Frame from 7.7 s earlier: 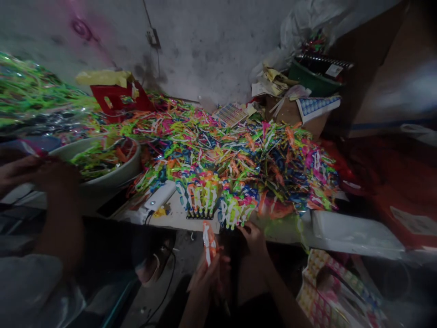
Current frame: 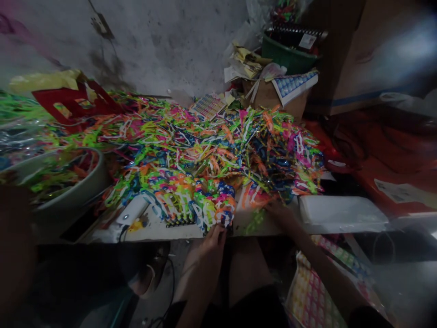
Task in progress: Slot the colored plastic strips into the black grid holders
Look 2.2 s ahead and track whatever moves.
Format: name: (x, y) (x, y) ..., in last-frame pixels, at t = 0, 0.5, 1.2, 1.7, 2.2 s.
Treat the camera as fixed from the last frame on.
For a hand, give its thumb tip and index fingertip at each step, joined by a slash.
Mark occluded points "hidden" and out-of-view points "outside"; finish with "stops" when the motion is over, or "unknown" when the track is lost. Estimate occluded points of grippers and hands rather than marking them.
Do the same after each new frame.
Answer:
green and white plastic strip: (257, 221) (260, 220) (240, 218) (234, 222) (237, 217)
right hand: (270, 210)/(263, 207) (246, 225)/(244, 225) (233, 234)/(230, 228) stops

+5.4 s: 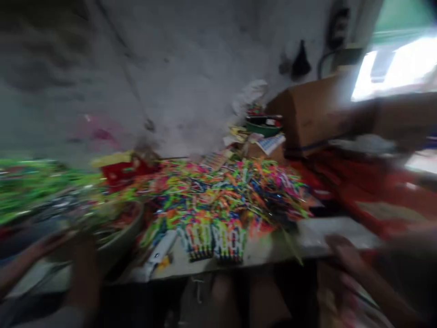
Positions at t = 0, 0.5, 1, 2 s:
black grid holder filled with colored strips: (229, 243) (229, 243) (233, 239) (224, 235)
clear plastic bag: hidden hidden (282, 191) (238, 257)

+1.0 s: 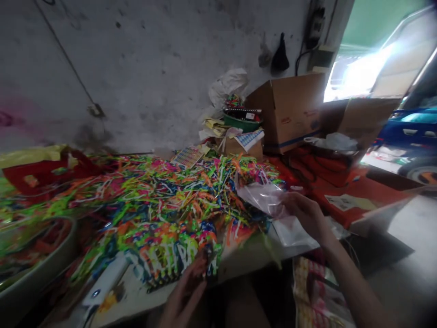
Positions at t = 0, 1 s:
black grid holder filled with colored strips: (207, 256) (193, 259)
clear plastic bag: (263, 199) (209, 291)
left hand: (204, 279)/(201, 253) (199, 281)/(202, 300)
right hand: (282, 200)/(280, 200) (211, 293)/(209, 291)

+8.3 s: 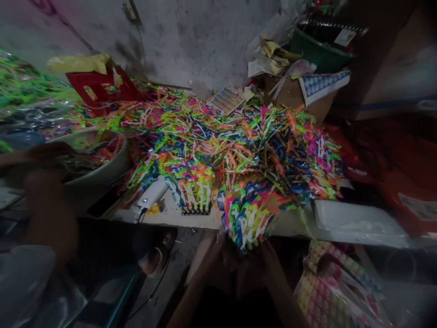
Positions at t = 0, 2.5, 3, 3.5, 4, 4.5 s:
black grid holder filled with colored strips: hidden (231, 299) (234, 268) (232, 264) (256, 254) (266, 208)
clear plastic bag: hidden (231, 304) (235, 277) (233, 267) (257, 252) (270, 195)

